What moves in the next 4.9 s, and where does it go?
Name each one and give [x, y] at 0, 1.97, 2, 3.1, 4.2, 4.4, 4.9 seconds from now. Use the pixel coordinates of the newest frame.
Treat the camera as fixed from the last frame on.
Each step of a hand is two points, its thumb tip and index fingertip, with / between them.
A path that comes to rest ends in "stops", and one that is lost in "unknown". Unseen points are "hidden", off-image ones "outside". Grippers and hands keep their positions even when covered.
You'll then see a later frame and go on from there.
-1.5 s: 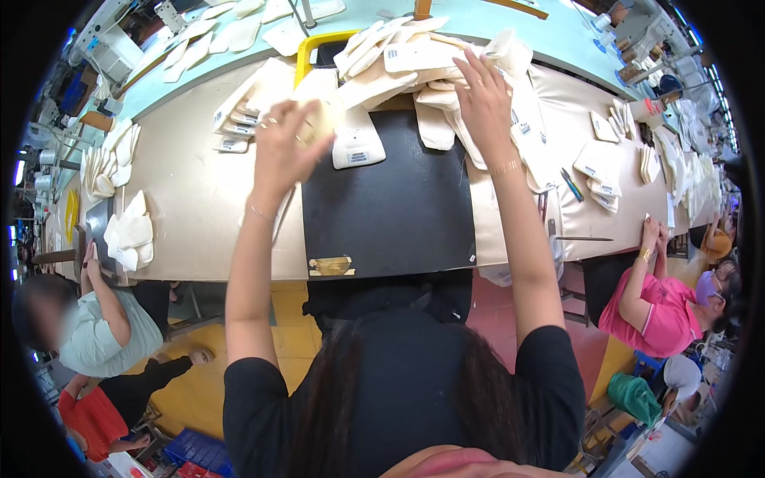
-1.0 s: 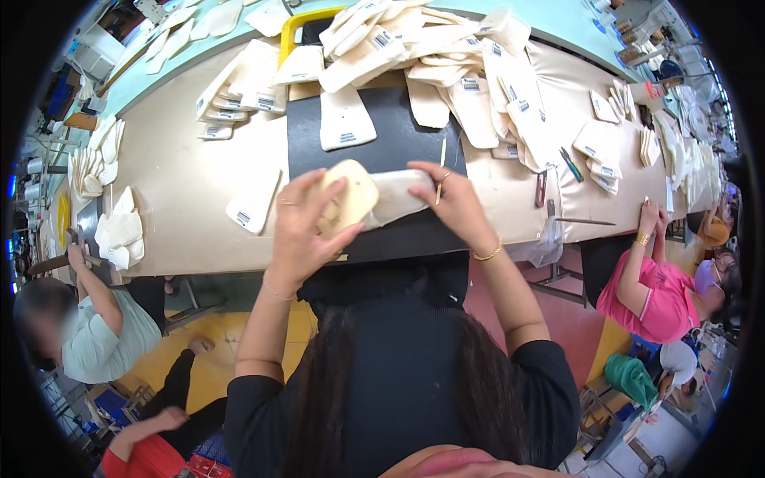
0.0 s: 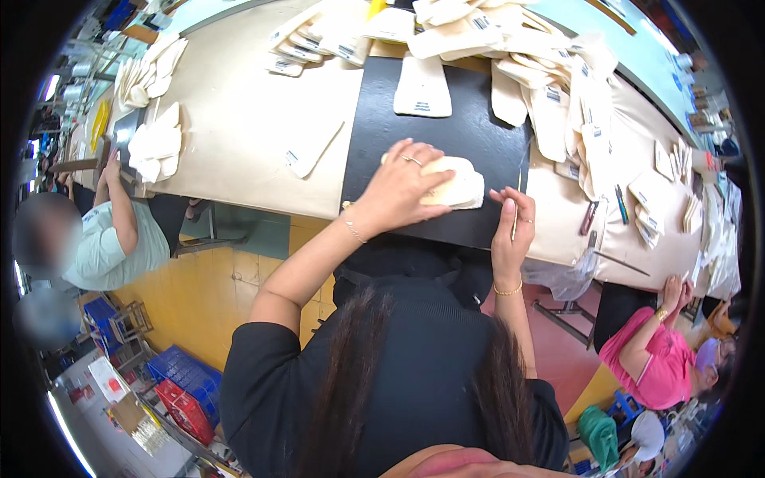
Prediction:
pale yellow template: [433, 179] [433, 192] [433, 191] [364, 107] [301, 5] [377, 78] [441, 185]
thin gold marking pen: [516, 209] [495, 199] [495, 197] [587, 174] [474, 176] [464, 181] [513, 180]
cream fabric shoe tongue: [452, 185] [445, 196] [446, 195] [343, 94] [298, 26] stops
cream fabric shoe tongue: [595, 161] [595, 161] [595, 161] [589, 152] [454, 184] [452, 187] [475, 186]
left hand: [442, 208]/[449, 174] [442, 218]/[454, 191] [442, 218]/[454, 191] [371, 126]/[364, 89] [314, 10]/outside [378, 104]/[375, 68] [435, 207]/[450, 174]
right hand: [508, 200]/[503, 191] [471, 191]/[474, 195] [469, 191]/[473, 195] [577, 164]/[600, 157] [463, 198]/[456, 177] [456, 209]/[454, 177] [480, 199]/[506, 173]

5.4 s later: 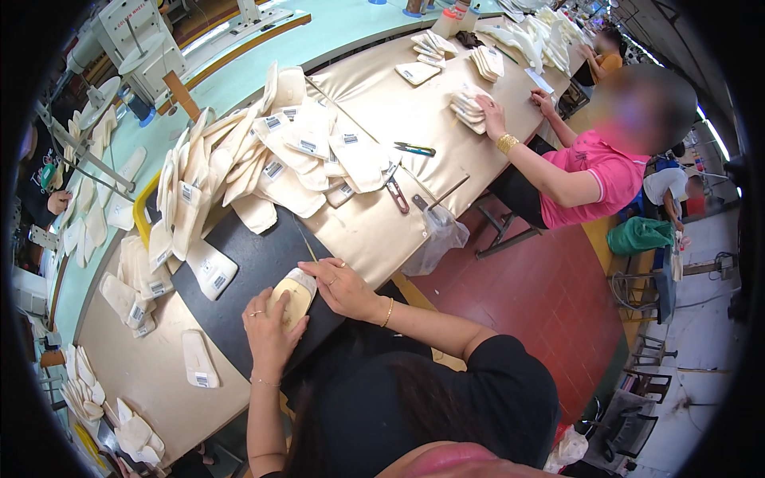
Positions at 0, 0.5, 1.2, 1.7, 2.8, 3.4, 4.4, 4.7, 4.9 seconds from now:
pale yellow template: [287, 305] [287, 298] [291, 302] [288, 302] [294, 299] [202, 363] [288, 290] [287, 305] [287, 307]
thin gold marking pen: [311, 251] [322, 260] [338, 273] [316, 270] [315, 246] [323, 189] [314, 241] [312, 258] [311, 269]
cream fabric shoe tongue: [296, 288] [298, 285] [297, 289] [296, 292] [306, 284] [213, 360] [199, 367] stops
cream fabric shoe tongue: hidden hidden [291, 186] [291, 186] [291, 186] [295, 183] [303, 283] [295, 294] [292, 290]
left hand: [302, 321]/[285, 294] [307, 314]/[290, 288] [313, 312]/[297, 286] [314, 311]/[298, 285] [318, 307]/[301, 282] [208, 362]/[185, 354] [317, 303]/[299, 285] [309, 321]/[291, 298] [304, 321]/[287, 295]
right hand: [317, 282]/[302, 262] [325, 270]/[311, 253] [326, 268]/[314, 247] [299, 275]/[307, 275] [298, 250]/[291, 243] [319, 203]/[304, 193] [331, 259]/[318, 256] [319, 285]/[304, 279] [312, 293]/[301, 289]

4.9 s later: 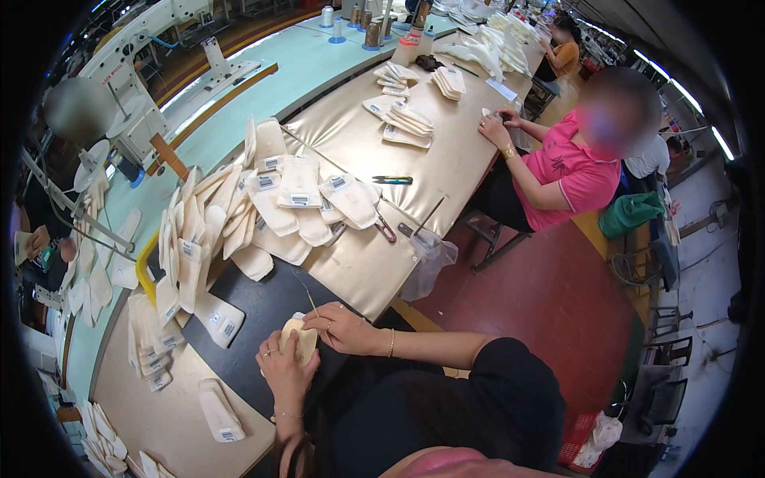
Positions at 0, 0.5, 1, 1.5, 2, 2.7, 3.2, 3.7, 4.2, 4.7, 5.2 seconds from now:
pale yellow template: [296, 344] [302, 342] [298, 343] [288, 348] [300, 343] [300, 343] [297, 341] [295, 343] [294, 354] [220, 406] [292, 343]
thin gold marking pen: [313, 306] [317, 309] [309, 316] [324, 295] [335, 303] [338, 301] [316, 306] [308, 312] [367, 203] [345, 272] [338, 293]
cream fabric shoe tongue: [299, 327] [300, 326] [299, 328] [306, 337] [297, 331] [299, 334] [297, 336] [295, 337] [297, 342] [223, 400] [220, 412]
cream fabric shoe tongue: hidden hidden hidden hidden [345, 205] [345, 205] [345, 205] [345, 205] [347, 197] [286, 284] [294, 332]
left hand: [314, 355]/[294, 332] [318, 351]/[299, 330] [314, 352]/[295, 331] [308, 357]/[283, 337] [321, 347]/[300, 327] [324, 346]/[302, 326] [323, 345]/[302, 325] [322, 345]/[303, 325] [317, 356]/[295, 335] [230, 399]/[205, 396] [312, 350]/[297, 325]
right hand: [318, 328]/[307, 325] [320, 330]/[309, 327] [315, 339]/[308, 335] [325, 320]/[314, 318] [325, 310]/[317, 308] [323, 299]/[310, 293] [303, 313]/[310, 313] [299, 325]/[308, 320] [351, 213]/[351, 194] [324, 277]/[305, 276] [324, 304]/[316, 299]

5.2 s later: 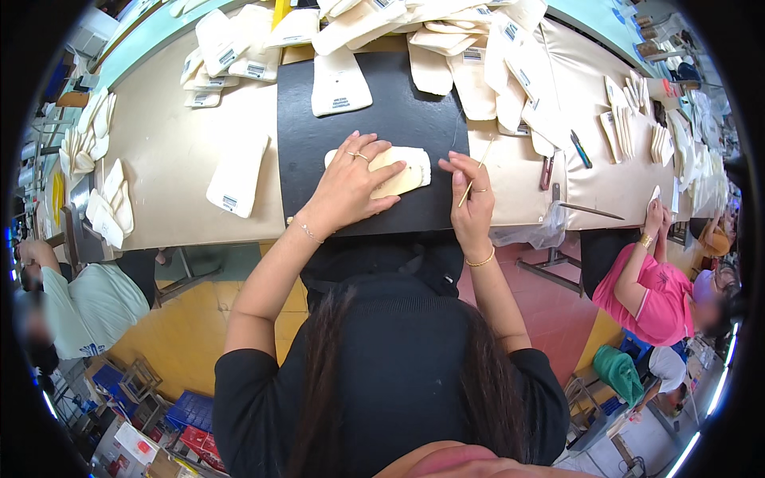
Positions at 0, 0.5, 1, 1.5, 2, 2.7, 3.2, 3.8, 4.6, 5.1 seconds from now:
pale yellow template: [380, 172] [384, 171] [380, 169] [383, 170] [383, 169] [383, 170] [383, 169] [321, 152] [234, 142] [301, 135]
thin gold marking pen: [473, 177] [461, 187] [444, 171] [430, 162] [426, 161] [427, 161] [425, 160] [494, 162] [533, 135] [407, 202]
cream fabric shoe tongue: [400, 166] [399, 165] [396, 164] hidden hidden hidden hidden [332, 137] [246, 167] [235, 173]
cream fabric shoe tongue: [546, 122] [546, 122] [546, 122] [546, 122] [546, 122] [546, 122] [546, 122] [546, 122] [552, 118] [436, 154]
left hand: [391, 195]/[404, 162] [394, 195]/[408, 163] [394, 196]/[407, 164] [401, 197]/[406, 165] [401, 198]/[406, 166] [401, 197]/[407, 166] [402, 196]/[407, 167] [343, 172]/[334, 136] [251, 155]/[233, 128] [313, 158]/[300, 119]
right hand: [451, 172]/[449, 160] [450, 176]/[442, 164] [431, 165]/[429, 167] [418, 164]/[422, 164] [415, 165]/[424, 168] [412, 163]/[421, 164] [412, 162]/[424, 166] [490, 137]/[488, 122] [532, 131]/[543, 111] [399, 183]/[405, 157]

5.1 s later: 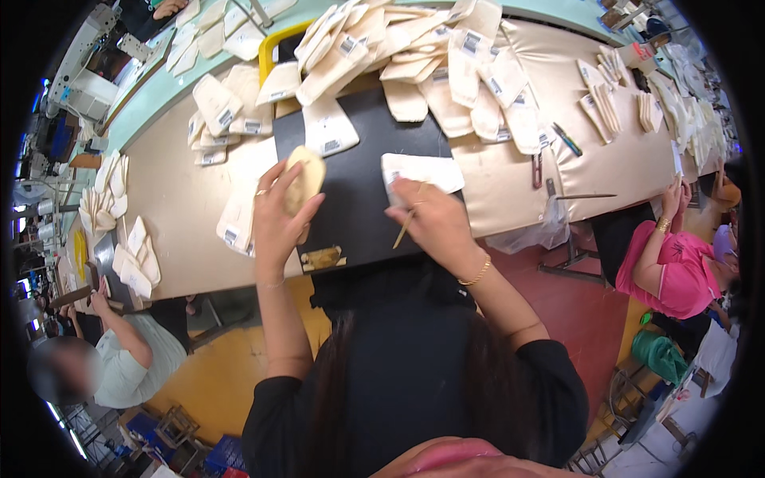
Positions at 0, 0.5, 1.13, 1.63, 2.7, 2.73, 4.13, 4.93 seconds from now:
pale yellow template: [301, 179] [402, 184] [384, 209] [386, 208] [385, 213] [384, 213] [254, 198] [316, 186]
thin gold marking pen: [405, 225] [471, 205] [452, 231] [465, 211] [430, 200] [427, 197] [513, 50] [448, 160]
cream fabric shoe tongue: [422, 176] [424, 179] [401, 203] [401, 204] [396, 207] [396, 206] [260, 194] [241, 222]
cream fabric shoe tongue: hidden hidden hidden hidden [503, 84] [503, 84] [511, 80] [422, 173]
left hand: [315, 199]/[298, 166] [417, 209]/[423, 178] [400, 232]/[405, 201] [400, 232]/[407, 202] [403, 239]/[407, 208] [403, 238]/[407, 208] [277, 209]/[255, 187] [328, 206]/[309, 176]
right hand: [395, 209]/[396, 184] [460, 180]/[459, 169] [436, 214]/[430, 202] [446, 191]/[441, 191] [414, 210]/[418, 207] [415, 208]/[419, 206] [533, 58]/[527, 52] [435, 148]/[439, 135]

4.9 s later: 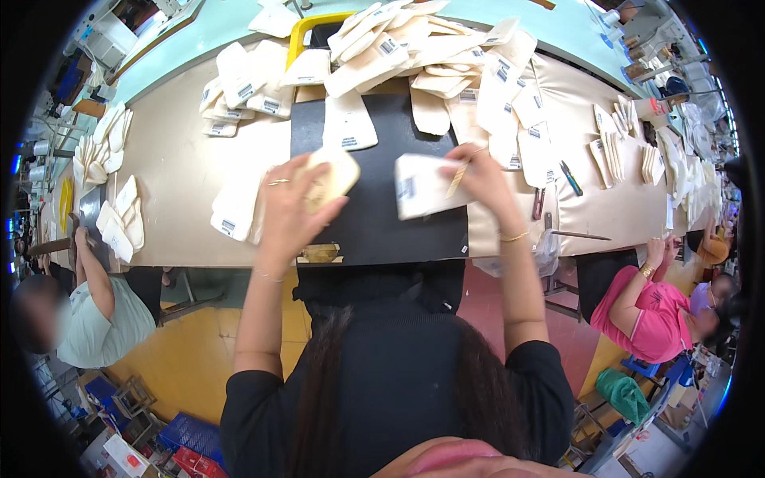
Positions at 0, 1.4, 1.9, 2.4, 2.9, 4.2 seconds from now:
pale yellow template: [326, 179] [394, 199] [393, 199] [385, 203] [246, 202] [389, 207]
thin gold marking pen: [458, 178] [449, 196] [439, 193] [503, 156] [530, 156] [462, 227]
cream fabric shoe tongue: [430, 185] [410, 198] [405, 200] [404, 202] [256, 203] [247, 200]
cream fabric shoe tongue: [497, 91] [497, 91] [497, 91] [497, 91] [504, 94] [407, 202]
left hand: [335, 201]/[322, 168] [402, 226]/[415, 198] [402, 225]/[414, 200] [393, 225]/[402, 196] [274, 201]/[253, 176] [401, 232]/[412, 201]
right hand: [449, 164]/[454, 153] [430, 190]/[436, 197] [422, 195]/[431, 198] [472, 147]/[472, 143] [508, 136]/[510, 116] [445, 203]/[440, 198]

